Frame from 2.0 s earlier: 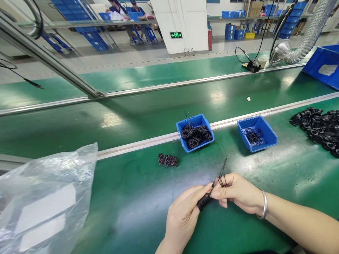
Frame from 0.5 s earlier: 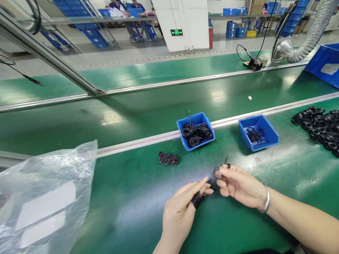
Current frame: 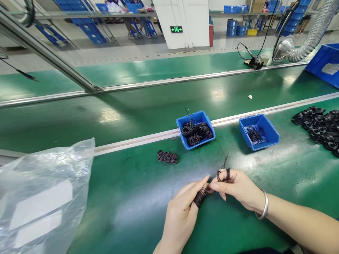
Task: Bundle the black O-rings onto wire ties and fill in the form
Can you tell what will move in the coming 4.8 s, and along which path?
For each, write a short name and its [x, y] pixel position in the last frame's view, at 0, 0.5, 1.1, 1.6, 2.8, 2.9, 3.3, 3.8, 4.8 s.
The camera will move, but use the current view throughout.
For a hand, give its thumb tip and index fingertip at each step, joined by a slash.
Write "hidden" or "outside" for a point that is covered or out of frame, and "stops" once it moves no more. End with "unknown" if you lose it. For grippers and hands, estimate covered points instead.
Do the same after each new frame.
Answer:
bunch of black O-rings: [225, 174] [223, 177] [226, 171] [222, 178] [221, 178] [222, 174] [228, 165] [218, 180] [225, 165]
bunch of black O-rings: [201, 196] [203, 199] [198, 196] [203, 197] [201, 201] [200, 202] [192, 197] [199, 200] [193, 199]
left hand: [199, 192]/[211, 180] [202, 194]/[213, 182] [197, 192]/[210, 178] [198, 195]/[212, 179] [201, 195]/[212, 178] [202, 192]/[211, 179] [193, 191]/[201, 190] [193, 199]/[209, 181] [192, 195]/[202, 191]
right hand: [213, 188]/[217, 192] [214, 192]/[221, 193] [214, 183]/[218, 188] [209, 195]/[212, 198] [209, 193]/[211, 197] [213, 183]/[215, 189] [219, 170]/[221, 176] [206, 194]/[208, 200] [221, 170]/[219, 175]

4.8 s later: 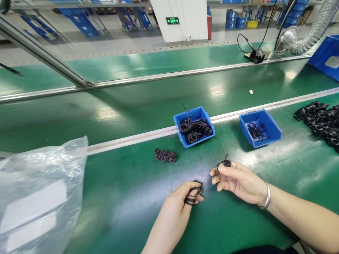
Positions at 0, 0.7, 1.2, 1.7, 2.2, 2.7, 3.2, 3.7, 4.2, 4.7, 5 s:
bunch of black O-rings: [226, 164] [219, 181] [225, 165] [227, 161] [227, 165] [221, 180] [220, 183] [221, 180] [225, 166] [226, 167] [228, 165]
bunch of black O-rings: [192, 198] [200, 199] [188, 200] [187, 201] [189, 201] [199, 200] [202, 200] [202, 202] [181, 198] [180, 193] [190, 189]
left hand: [191, 195]/[201, 190] [196, 197]/[211, 183] [192, 194]/[200, 190] [188, 199]/[198, 195] [190, 195]/[199, 193] [197, 195]/[208, 182] [196, 197]/[210, 182] [194, 201]/[213, 185] [187, 194]/[193, 193] [182, 191]/[188, 190] [187, 191]/[195, 189]
right hand: [221, 169]/[219, 174] [207, 195]/[209, 199] [220, 173]/[220, 177] [222, 163]/[223, 174] [218, 168]/[221, 181] [208, 195]/[210, 199] [208, 205]/[208, 201] [210, 196]/[211, 200] [220, 173]/[220, 176] [218, 175]/[221, 183] [223, 165]/[223, 179]

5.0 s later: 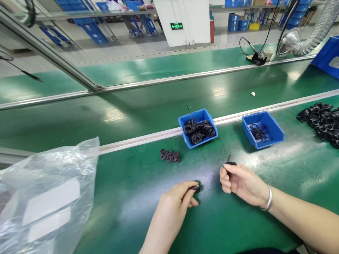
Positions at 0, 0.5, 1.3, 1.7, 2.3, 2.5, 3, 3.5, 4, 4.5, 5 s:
bunch of black O-rings: [230, 164] [226, 171] [224, 181] [225, 179] [226, 180] stops
bunch of black O-rings: [194, 188] [200, 194] [206, 194] [208, 193] [208, 195] [208, 195] [208, 196] [209, 196] [209, 196] [209, 197] [210, 194]
left hand: [192, 189]/[199, 188] [199, 192]/[208, 189] [205, 196]/[212, 193] [203, 193]/[211, 187] [201, 193]/[211, 189] [202, 193]/[212, 189] [201, 193]/[212, 190] [203, 194]/[213, 192] stops
right hand: [226, 165]/[226, 178] [221, 175]/[223, 188] [211, 205]/[213, 198] [214, 200]/[215, 197] [215, 197]/[216, 198] [215, 198]/[216, 199] [217, 198]/[218, 200] [218, 198]/[219, 202] [218, 200]/[218, 202] [216, 210]/[215, 203] [215, 206]/[216, 202]

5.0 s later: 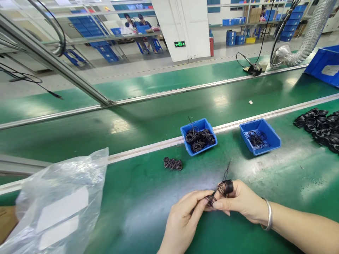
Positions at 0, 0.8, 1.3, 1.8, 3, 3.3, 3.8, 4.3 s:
bunch of black O-rings: [226, 188] [224, 185] [222, 189] [221, 191] [218, 210] [210, 212] [205, 207] [191, 197]
left hand: [205, 201]/[213, 197] [211, 200]/[216, 199] [208, 197]/[217, 191] [207, 196]/[215, 193] [221, 213]/[232, 200] [223, 209]/[227, 202] [216, 201]/[221, 194] [205, 188]/[200, 195]
right hand: [214, 211]/[216, 207] [212, 202]/[218, 199] [210, 209]/[214, 202] [212, 213]/[213, 206] [212, 226]/[208, 227] [219, 220]/[206, 226] [221, 235]/[202, 217] [231, 169]/[231, 174]

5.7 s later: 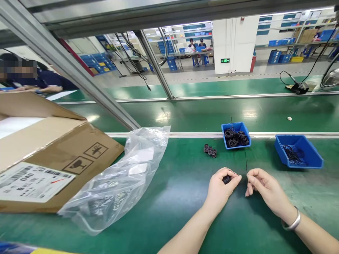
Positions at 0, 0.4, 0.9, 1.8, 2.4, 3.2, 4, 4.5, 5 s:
bunch of black O-rings: [227, 179] [228, 177] [223, 174] [233, 176] [245, 178] [244, 189] [246, 191] [249, 196] [246, 195]
thin black wire tie: [245, 173] [243, 169] [243, 168] [249, 176] [243, 176] [244, 181] [244, 182] [248, 182] [245, 180]
left hand: [242, 177]/[237, 181] [242, 175]/[235, 178] [227, 161]/[227, 170] [229, 154]/[238, 168] [238, 169]/[246, 165] [240, 183]/[240, 181] [239, 180]/[246, 183] [242, 184]/[243, 198] [242, 184]/[241, 193]
right hand: [249, 177]/[248, 181] [248, 176]/[246, 174] [253, 171]/[257, 175] [249, 180]/[249, 180] [255, 181]/[251, 179] [256, 191]/[251, 185] [254, 187]/[250, 188] [252, 188]/[252, 189] [248, 186]/[251, 190]

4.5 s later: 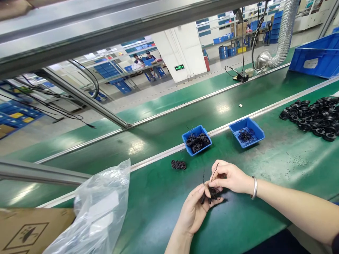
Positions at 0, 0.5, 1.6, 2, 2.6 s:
bunch of black O-rings: [211, 194] [211, 193] [209, 193] [207, 210] outside
thin black wire tie: [209, 182] [208, 181] [212, 187] [210, 206] outside
left hand: [204, 187]/[208, 198] [206, 185]/[207, 194] [207, 203]/[213, 204] [201, 212]/[207, 209] outside
right hand: [209, 187]/[214, 187] [210, 186]/[215, 187] [209, 187]/[213, 190] [208, 197]/[212, 206] [159, 248]/[172, 246]

